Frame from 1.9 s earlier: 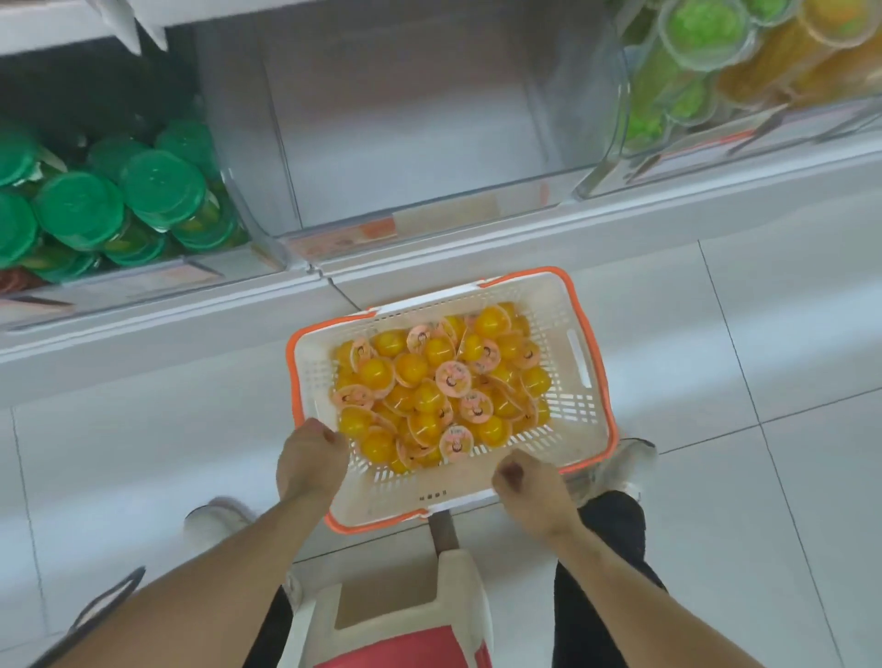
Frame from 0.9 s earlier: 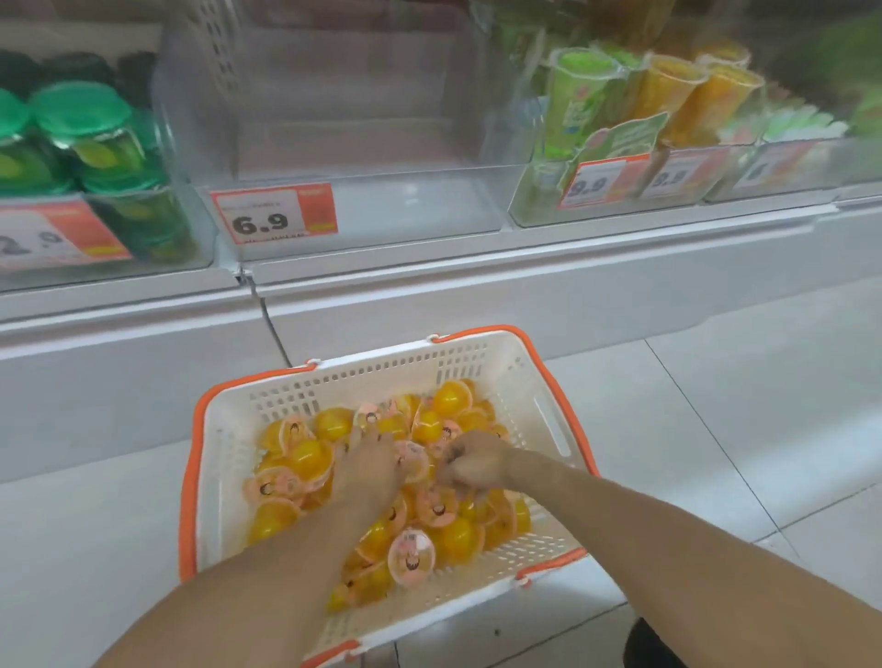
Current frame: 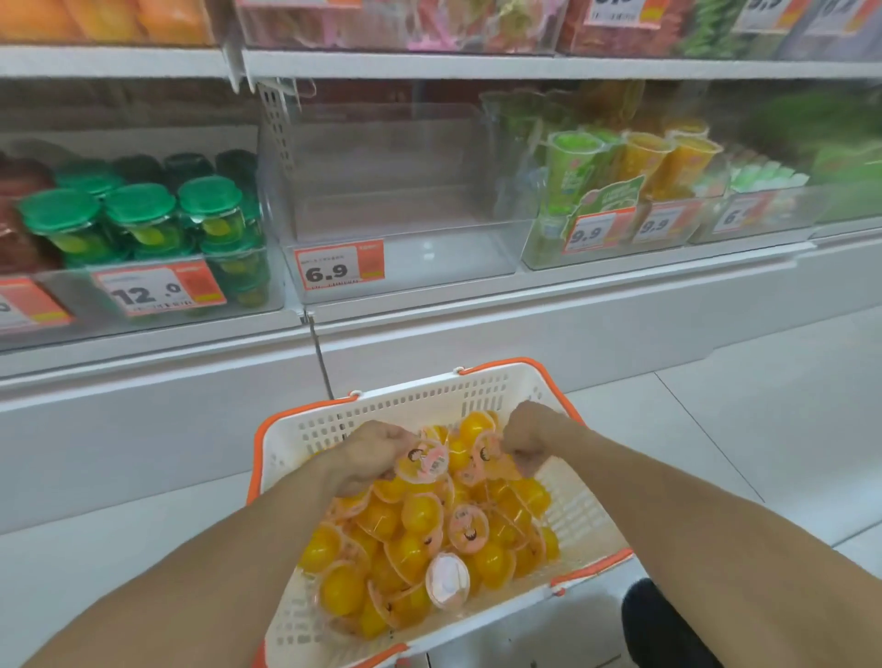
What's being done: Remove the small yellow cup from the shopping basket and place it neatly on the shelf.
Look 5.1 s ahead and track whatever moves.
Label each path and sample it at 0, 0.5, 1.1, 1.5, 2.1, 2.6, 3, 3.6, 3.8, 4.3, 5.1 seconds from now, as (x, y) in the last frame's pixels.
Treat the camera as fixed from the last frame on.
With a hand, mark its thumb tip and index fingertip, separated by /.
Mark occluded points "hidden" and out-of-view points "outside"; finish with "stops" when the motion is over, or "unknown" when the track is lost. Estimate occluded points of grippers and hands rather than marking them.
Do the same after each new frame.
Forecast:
small yellow jelly cup: (487, 453) (412, 311) (364, 179) (325, 205) (307, 193) stops
small yellow jelly cup: (422, 460) (359, 365) (294, 304) (303, 328) (311, 323) (335, 297) (365, 256) (328, 186) (313, 215) stops
left hand: (414, 438)/(421, 450) (394, 285)/(422, 337) (329, 236)/(341, 267) (331, 296)/(340, 312) (321, 303)/(335, 307) (340, 271)/(346, 279) (349, 254)/(352, 263) (307, 253)/(318, 267) (292, 255)/(304, 262) (298, 260)/(308, 273) (359, 562)/(361, 531)
right hand: (502, 444)/(508, 444) (431, 328)/(418, 339) (379, 196)/(381, 206) (331, 207)/(341, 212) (314, 190)/(321, 202) (329, 199)/(355, 220) (382, 261)/(398, 259) (345, 191)/(350, 195) (334, 222)/(329, 227) (345, 201)/(346, 209) (427, 552)/(436, 511)

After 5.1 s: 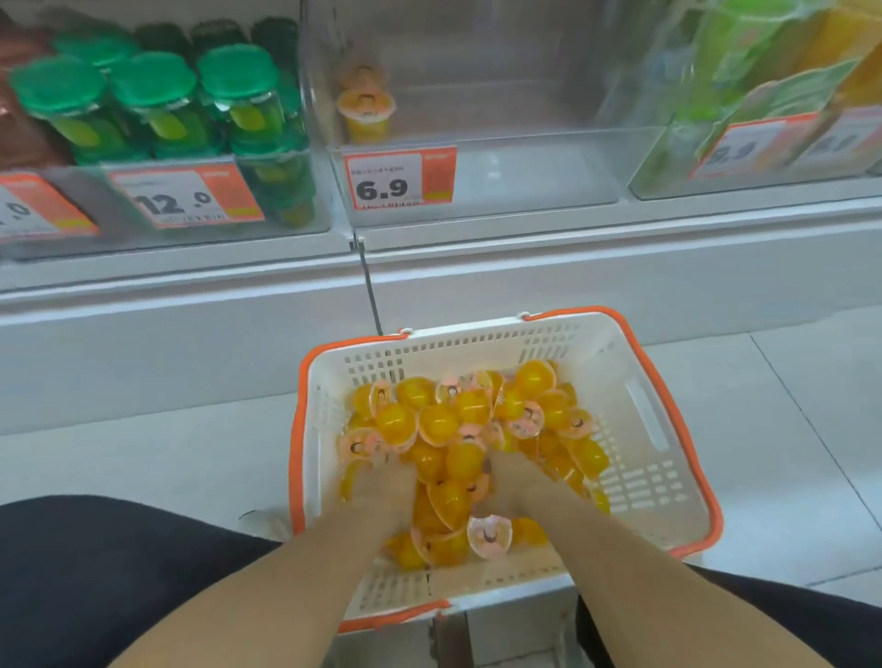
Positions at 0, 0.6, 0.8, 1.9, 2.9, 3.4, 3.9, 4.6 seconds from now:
small yellow jelly cup: hidden hidden hidden (477, 132) (369, 138) stops
small yellow jelly cup: hidden hidden (398, 485) (423, 224) (394, 239) (417, 166) (462, 219) (432, 96)
left hand: (401, 505)/(404, 473) (398, 468)/(400, 466) (412, 483)/(405, 462) (446, 150)/(457, 199) (398, 222)/(403, 230) (408, 137)/(406, 155) (504, 133)/(472, 174) (392, 136)/(397, 138)
right hand: (471, 508)/(483, 464) (463, 471)/(464, 429) (469, 425)/(481, 432) (476, 106)/(485, 139) (372, 128)/(402, 145) (459, 175)/(467, 169) (483, 213)/(486, 171) (439, 96)/(421, 89)

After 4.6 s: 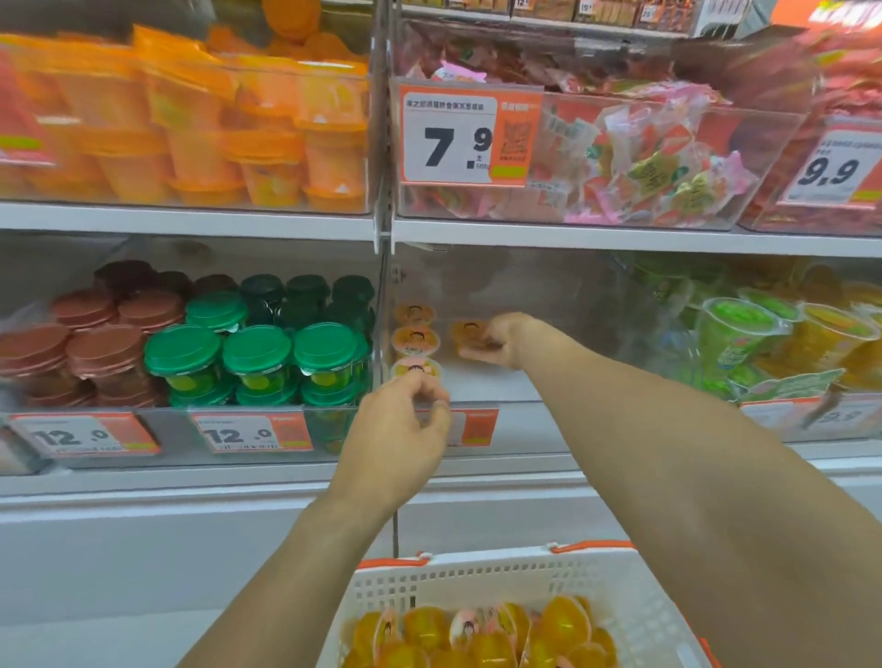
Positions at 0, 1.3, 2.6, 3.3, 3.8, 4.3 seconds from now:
small yellow jelly cup: (470, 336) (455, 315) stops
small yellow jelly cup: hidden hidden outside (491, 625) (492, 463) (476, 337)
small yellow jelly cup: hidden hidden hidden outside (460, 553) (439, 461)
left hand: (443, 400)/(447, 404) outside outside (467, 604)/(498, 661) (489, 473)/(489, 475) (433, 423)/(447, 420)
right hand: (477, 337)/(462, 330) outside outside/(518, 666) (494, 576)/(477, 582) (498, 475)/(508, 463) (483, 342)/(497, 342)

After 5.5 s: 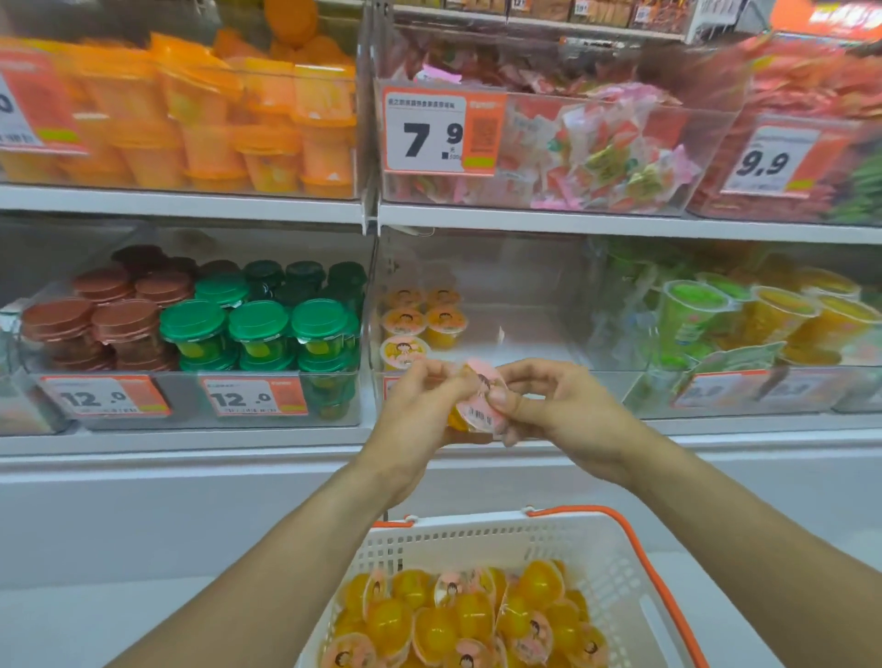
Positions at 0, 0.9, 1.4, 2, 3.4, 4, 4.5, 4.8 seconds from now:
small yellow jelly cup: (475, 398) (452, 350) stops
small yellow jelly cup: hidden hidden hidden outside (519, 477) (519, 357) (485, 306) (480, 302)
small yellow jelly cup: hidden hidden hidden hidden (453, 550) (459, 456) (419, 391) (416, 365)
left hand: (477, 373)/(471, 382) (446, 403)/(443, 369) (450, 528)/(444, 521) outside (500, 525)/(511, 520) (481, 387)/(497, 432) (432, 357)/(450, 360) (417, 340)/(444, 338)
right hand: (490, 402)/(487, 391) (480, 361)/(475, 355) (499, 443)/(501, 427) outside (525, 494)/(527, 464) (534, 353)/(557, 371) (482, 308)/(479, 301) (467, 301)/(477, 300)

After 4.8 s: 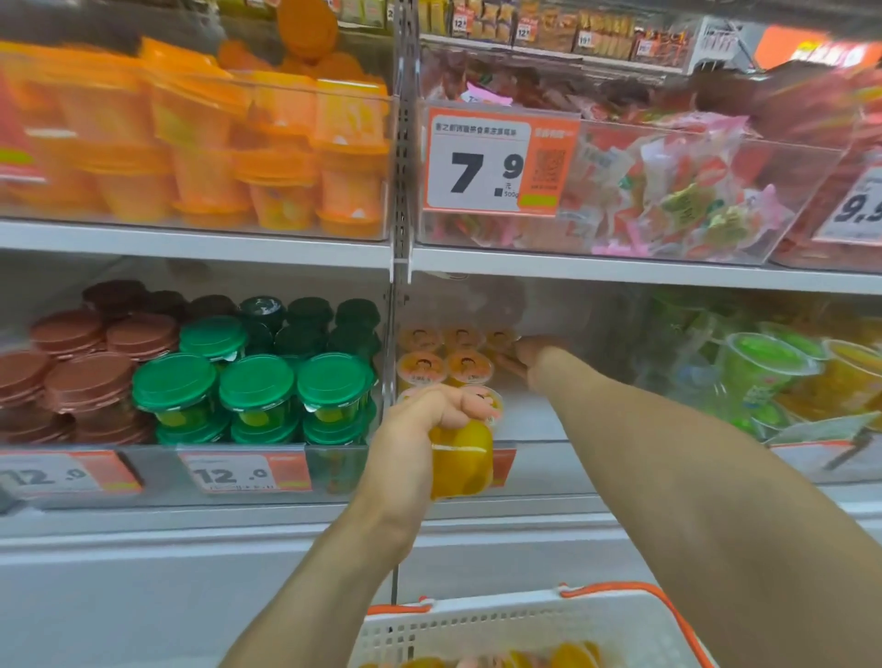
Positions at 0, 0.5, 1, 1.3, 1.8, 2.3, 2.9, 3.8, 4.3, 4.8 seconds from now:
small yellow jelly cup: (460, 456) (513, 469) (548, 432) (537, 352) (516, 376) stops
small yellow jelly cup: hidden hidden hidden hidden hidden hidden hidden hidden (568, 634) (559, 537)
small yellow jelly cup: hidden hidden hidden hidden hidden hidden hidden outside outside (511, 659)
left hand: (461, 422)/(494, 418) (518, 395)/(519, 438) (545, 447)/(522, 418) (509, 437)/(508, 423) (496, 433)/(507, 431) (534, 523)/(536, 533) outside outside outside (573, 572)/(566, 570)
right hand: (489, 343)/(498, 341) (534, 389)/(525, 412) (570, 444)/(581, 432) (554, 355)/(559, 355) (532, 377)/(533, 378) (601, 488)/(595, 481) outside outside (592, 624)/(559, 634) (567, 561)/(574, 558)

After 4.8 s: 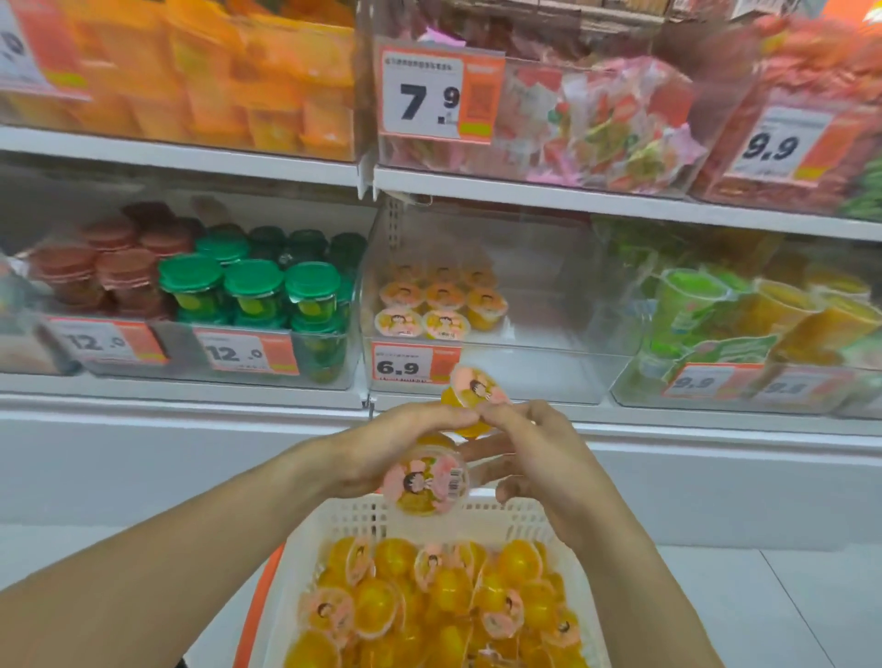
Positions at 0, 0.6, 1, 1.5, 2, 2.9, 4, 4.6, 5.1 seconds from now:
small yellow jelly cup: (474, 398) (497, 326) (499, 339) (493, 334) stops
small yellow jelly cup: (427, 478) (427, 431) (418, 398) (425, 376) (445, 379) (530, 277) (518, 286) stops
left hand: (475, 415)/(484, 432) (452, 350)/(471, 395) (433, 350)/(447, 371) (424, 356)/(444, 362) (469, 371)/(454, 356) (443, 355)/(452, 327) (436, 362)/(456, 335) (432, 559)/(429, 558) (375, 629)/(393, 574)
right hand: (473, 409)/(487, 418) (524, 328)/(520, 330) (523, 339)/(530, 346) (508, 337)/(519, 344) (461, 361)/(468, 363) (535, 291)/(535, 290) (548, 282)/(537, 292) (503, 408)/(509, 433) (480, 601)/(495, 552)

